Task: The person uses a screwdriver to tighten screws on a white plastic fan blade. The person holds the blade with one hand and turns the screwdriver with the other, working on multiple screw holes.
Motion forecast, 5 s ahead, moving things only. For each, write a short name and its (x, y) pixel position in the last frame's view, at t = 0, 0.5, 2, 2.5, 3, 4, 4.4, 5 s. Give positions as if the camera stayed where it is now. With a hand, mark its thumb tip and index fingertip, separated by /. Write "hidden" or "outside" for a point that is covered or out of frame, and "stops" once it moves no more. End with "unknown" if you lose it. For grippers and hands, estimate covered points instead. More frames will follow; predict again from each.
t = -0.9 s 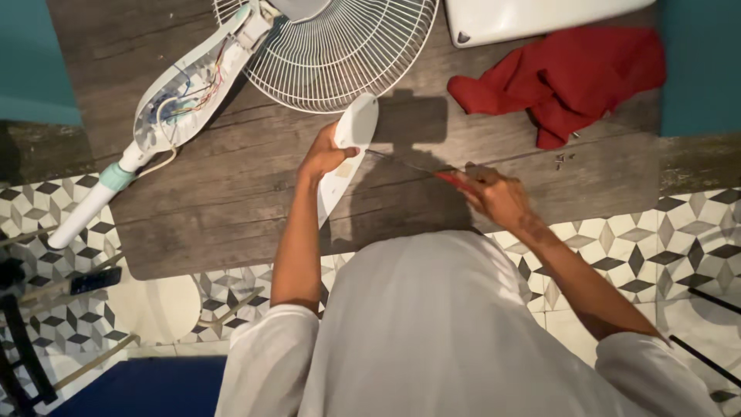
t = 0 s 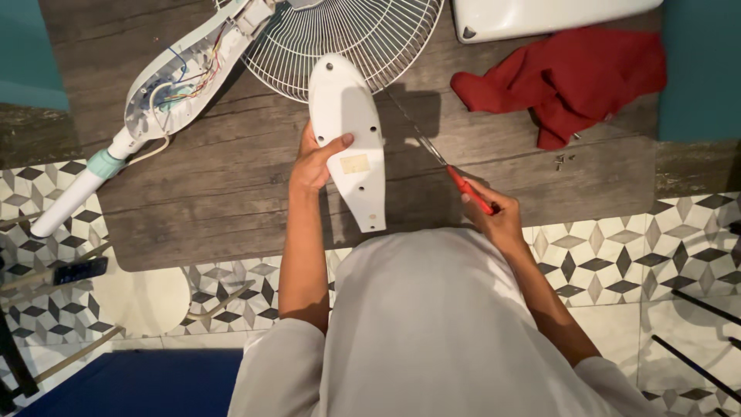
white plastic fan housing cover: (350, 137) (401, 133) (386, 182) (387, 173) (391, 175) (375, 143) (334, 126) (341, 123)
long red-handled screwdriver: (452, 171) (457, 155) (490, 130) (492, 132) (493, 137) (452, 142) (433, 178) (431, 182)
left hand: (349, 140)/(340, 109) (395, 160)/(394, 143) (429, 235)/(432, 226) (441, 258)/(448, 241) (455, 267)/(467, 249) (377, 137)/(369, 129) (321, 106)/(317, 105) (338, 109)/(324, 104)
right hand: (464, 199)/(464, 182) (468, 187)/(456, 181) (480, 215)/(480, 176) (486, 218)/(481, 180) (490, 222)/(483, 185) (461, 191)/(468, 165) (458, 224)/(461, 191) (457, 225)/(454, 194)

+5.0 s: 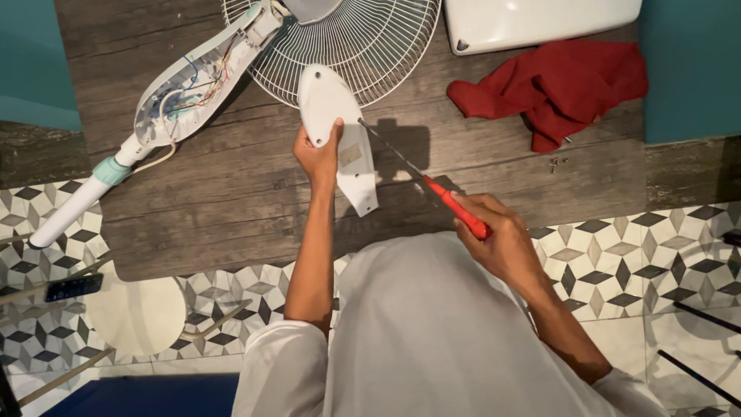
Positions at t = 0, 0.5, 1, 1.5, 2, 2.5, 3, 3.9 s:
white plastic fan housing cover: (343, 134) (352, 131) (355, 124) (354, 124) (365, 120) (360, 122) (365, 119) (357, 117)
long red-handled screwdriver: (430, 182) (437, 172) (446, 181) (451, 173) (459, 179) (455, 183) (452, 190) (454, 180)
left hand: (339, 120)/(326, 117) (357, 120)/(345, 113) (363, 123)/(351, 112) (367, 138)/(363, 124) (371, 141)/(368, 125) (370, 139)/(369, 126) (371, 139)/(368, 129) (368, 132)/(363, 120)
right hand: (456, 223)/(453, 192) (478, 215)/(460, 186) (487, 207)/(471, 196) (479, 212)/(473, 188) (488, 216)/(488, 192) (485, 218)/(481, 195) (479, 217)/(469, 212) (496, 224)/(491, 196)

